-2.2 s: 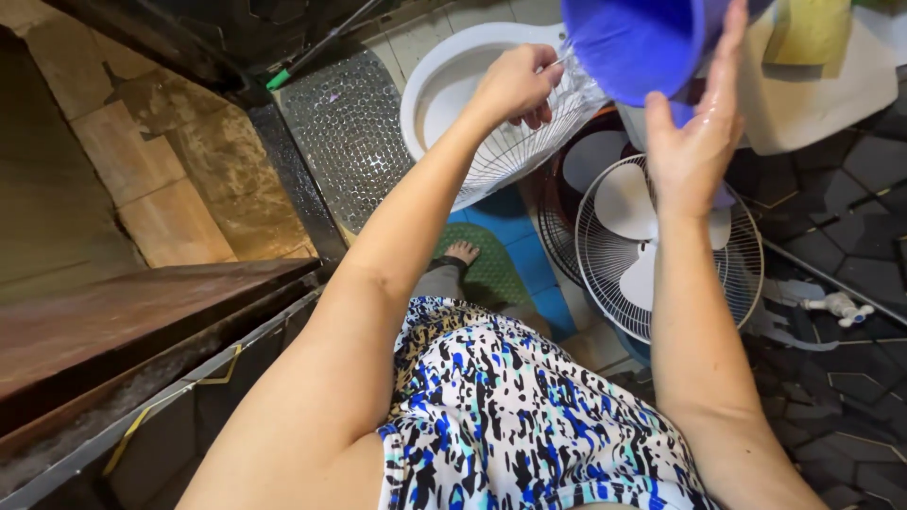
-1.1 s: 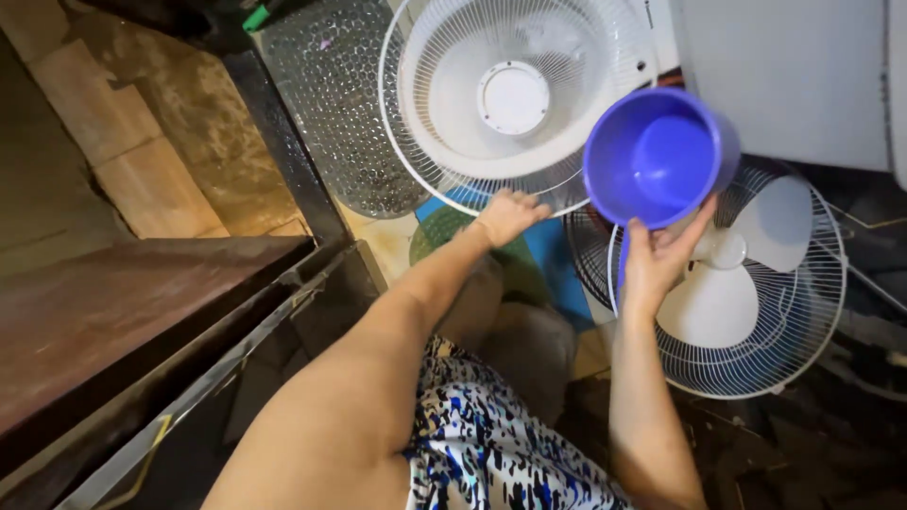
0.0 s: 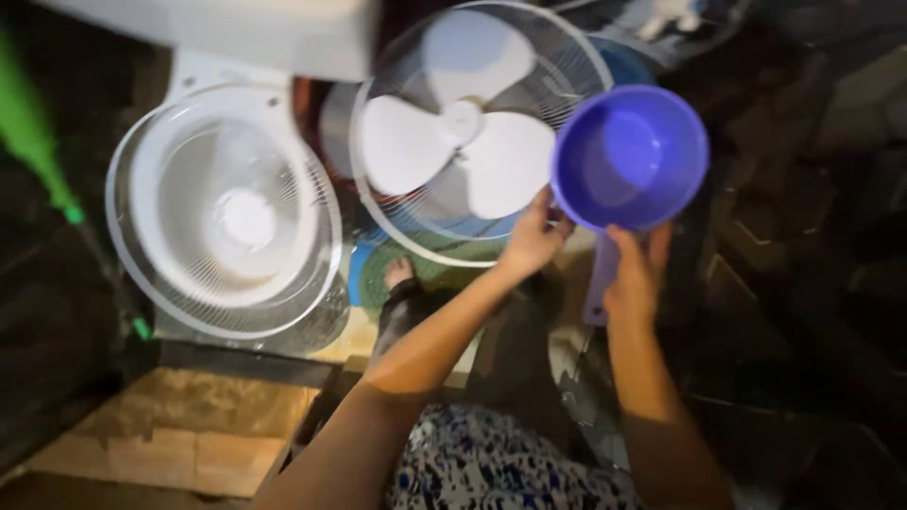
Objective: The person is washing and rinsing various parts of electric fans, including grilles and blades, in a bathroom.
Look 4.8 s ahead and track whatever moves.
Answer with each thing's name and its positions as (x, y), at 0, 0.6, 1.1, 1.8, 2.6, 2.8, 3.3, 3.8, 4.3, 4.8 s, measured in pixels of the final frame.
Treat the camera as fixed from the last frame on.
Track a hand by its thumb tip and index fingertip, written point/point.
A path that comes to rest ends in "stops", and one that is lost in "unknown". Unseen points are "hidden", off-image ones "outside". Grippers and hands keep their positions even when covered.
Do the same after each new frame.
purple plastic water dipper: (629, 160) (620, 130) (610, 142) (652, 171) (448, 149) (324, 190) (178, 212) (235, 203) (250, 168) (259, 163)
white fan grille with solid center cap: (234, 215) (234, 215) (234, 215) (234, 215) (234, 215) (234, 215) (234, 215) (234, 215) (234, 215) (253, 209)
left hand: (566, 218)/(549, 183) (609, 173)/(603, 168) (599, 191)/(595, 191) (629, 212)/(602, 214) (440, 221)/(414, 189) (343, 253)/(296, 240) (227, 255)/(214, 247) (257, 252)/(243, 243) (270, 223)/(274, 216) (301, 220)/(278, 205)
right hand: (612, 229)/(653, 195) (608, 171)/(624, 151) (590, 176)/(592, 172) (646, 226)/(669, 204) (494, 235)/(500, 225) (363, 187)/(360, 164) (176, 366)/(158, 349) (270, 233)/(279, 224) (283, 202)/(289, 173) (290, 199)/(292, 181)

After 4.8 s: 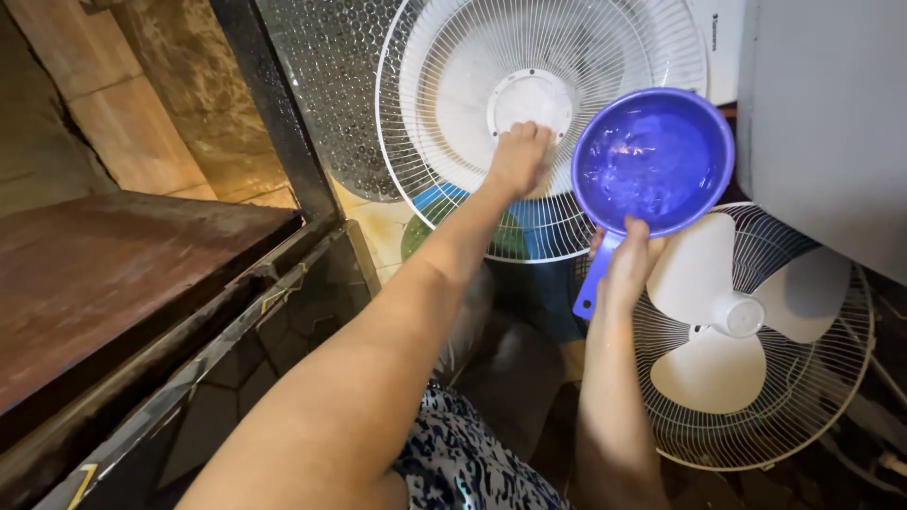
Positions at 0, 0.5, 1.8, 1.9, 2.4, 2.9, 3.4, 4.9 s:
purple plastic water dipper: (653, 163) (656, 142) (881, 235) (830, 237) (761, 207) (743, 185) (800, 183) (838, 156)
white fan grille with solid center cap: (531, 109) (526, 98) (520, 124) (547, 113) (565, 150) (559, 185) (577, 178) (603, 336)
left hand: (539, 166)/(547, 136) (550, 145)/(547, 137) (557, 54)/(586, 51) (557, 47)/(597, 50) (566, 62)/(625, 69) (600, 109)/(628, 96) (570, 84)/(629, 97) (605, 87)/(589, 118)
right hand: (630, 214)/(637, 197) (635, 205)/(630, 195) (792, 330)/(807, 303) (764, 321)/(808, 293) (721, 285)/(746, 252) (706, 261)/(733, 232) (763, 199)/(742, 192) (766, 229)/(879, 207)

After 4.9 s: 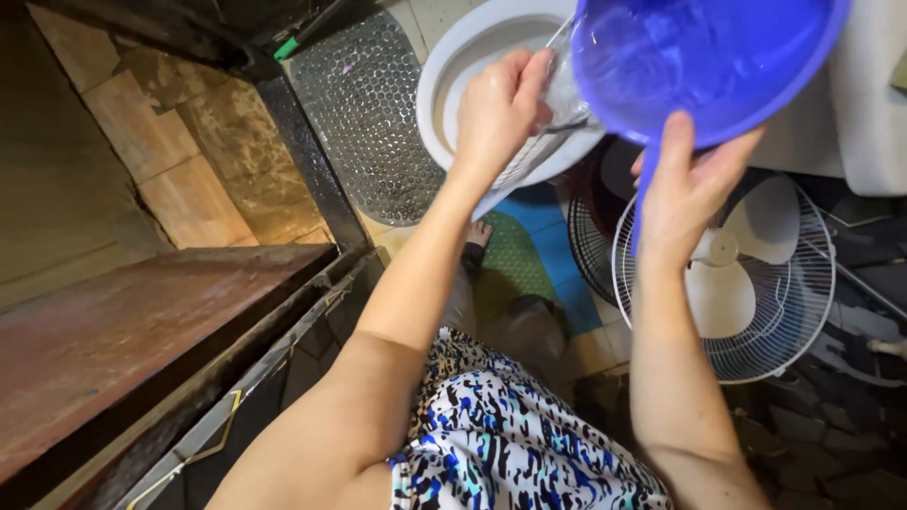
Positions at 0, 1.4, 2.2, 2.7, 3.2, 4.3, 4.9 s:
purple plastic water dipper: (704, 60) (640, 138) (572, 127) (539, 139) (550, 143) (562, 125) (579, 92)
white fan grille with solid center cap: (553, 113) (508, 82) stops
left hand: (544, 51)/(541, 81) (544, 199)/(536, 187) (488, 112)/(499, 119) (510, 167)/(519, 167) (527, 180)/(519, 157) (523, 146)/(531, 157) (519, 166)/(520, 130)
right hand: (677, 120)/(744, 88) (632, 200)/(711, 172) (572, 186)/(636, 136) (571, 178)/(602, 131) (524, 142)/(530, 154) (576, 183)/(570, 180) (563, 164)/(572, 164)

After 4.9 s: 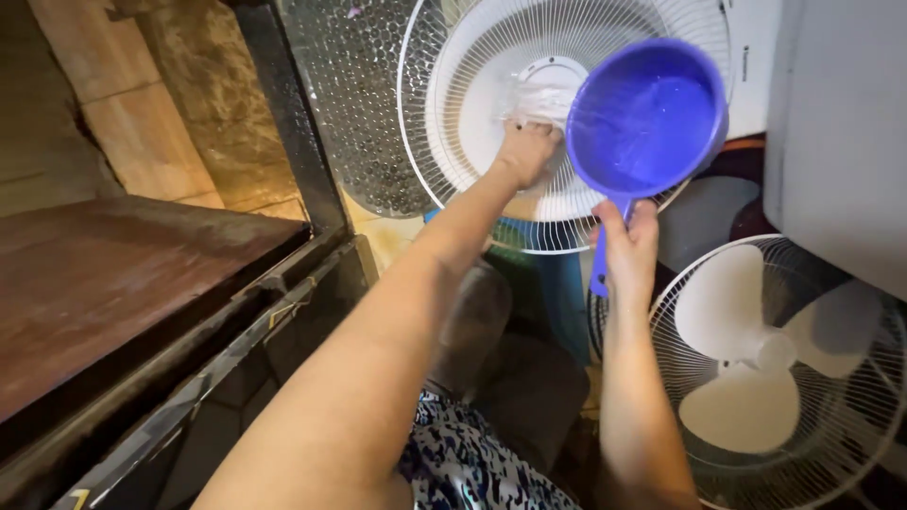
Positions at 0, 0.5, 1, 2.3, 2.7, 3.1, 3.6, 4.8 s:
purple plastic water dipper: (648, 119) (644, 99) (674, 163) (738, 430) (643, 338) (669, 341) (747, 372) (829, 370)
white three-blade fan propeller: (774, 353) (774, 353) (774, 353) (774, 353) (774, 353) (774, 353) (774, 353) (830, 279)
left hand: (547, 172)/(558, 129) (548, 61)/(549, 87) (594, 126)/(609, 133) (709, 425)/(697, 396) (614, 358)/(619, 345) (648, 392)/(640, 367) (733, 369)/(749, 362) (721, 265)/(714, 247)
right hand: (603, 202)/(612, 203) (591, 180)/(601, 178) (607, 235)/(619, 232) (694, 431)/(687, 417) (609, 334)/(610, 337) (655, 348)/(648, 347) (692, 376)/(687, 385) (748, 392)/(751, 397)

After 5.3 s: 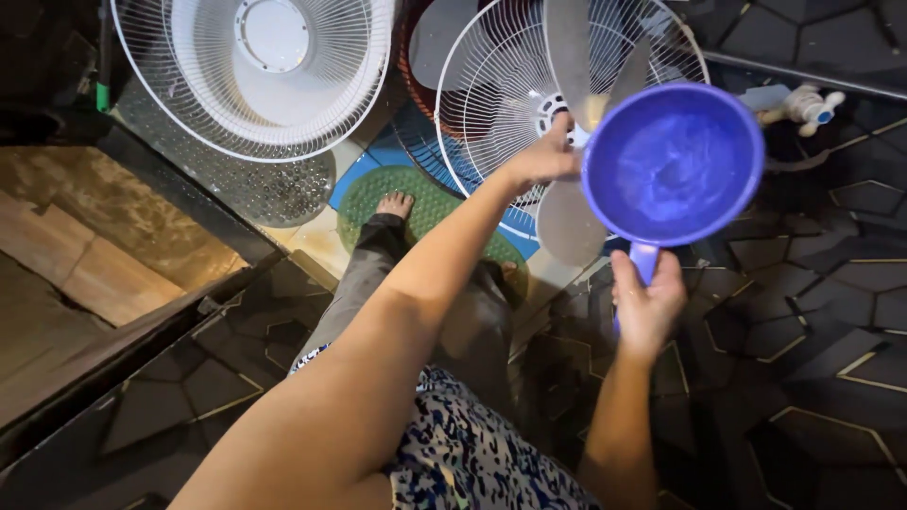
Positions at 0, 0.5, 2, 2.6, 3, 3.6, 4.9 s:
purple plastic water dipper: (672, 164) (685, 153) (768, 115) (708, 151) (626, 172) (352, 89) (668, 169)
white three-blade fan propeller: (588, 120) (578, 130) (599, 89) (602, 93) (525, 128) (260, 65) outside
white fan grille with open center ring: (563, 113) (563, 113) (563, 113) (563, 113) (563, 113) (563, 113) (602, 89)
left hand: (587, 165)/(578, 126) (591, 188)/(601, 142) (625, 80)/(655, 34) (571, 101)/(579, 95) (444, 145)/(457, 131) (256, 145)/(265, 127) (587, 142)/(582, 107)
right hand: (621, 252)/(633, 257) (623, 241)/(635, 248) (679, 222)/(692, 228) (644, 243)/(651, 250) (579, 262)/(593, 266) (367, 195)/(378, 185) (611, 241)/(634, 235)

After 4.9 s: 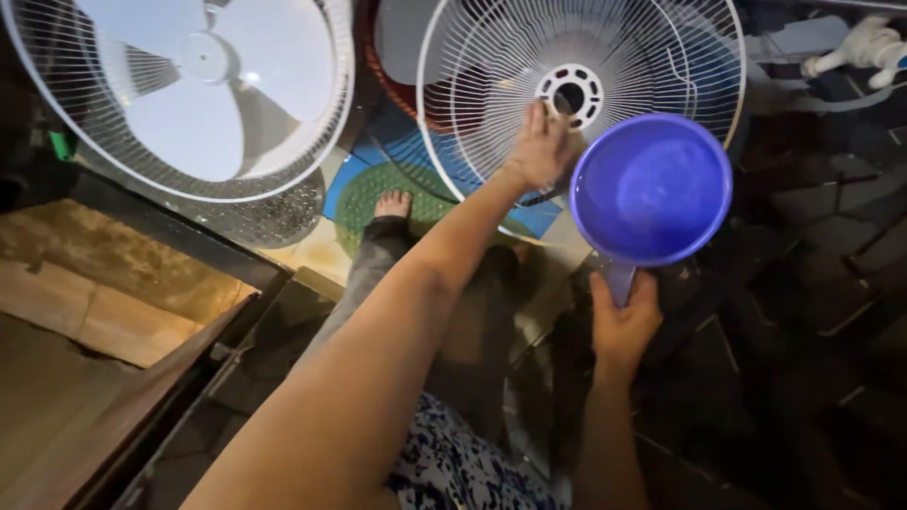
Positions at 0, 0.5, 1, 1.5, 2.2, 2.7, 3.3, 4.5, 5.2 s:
purple plastic water dipper: (651, 190) (661, 153) (714, 79) (675, 131) (671, 157) (660, 78) (636, 70) (697, 105) (752, 38)
white fan grille with open center ring: (570, 98) (583, 75) (574, 90) (584, 87) (507, 102) (481, 62) (480, 98) (556, 96) (484, 53)
left hand: (565, 145)/(556, 107) (542, 49)/(502, 22) (632, 115)/(651, 67) (569, 94)/(541, 42) (549, 158)/(525, 124) (534, 82)/(528, 71) (519, 115)/(518, 112) (567, 71)/(584, 50) (585, 23)/outside
right hand: (595, 274)/(620, 266) (613, 243)/(634, 233) (639, 185)/(661, 181) (613, 225)/(627, 228) (606, 259)/(621, 262) (603, 209)/(624, 205) (591, 203)/(606, 200) (616, 213)/(628, 216) (660, 156)/(687, 151)

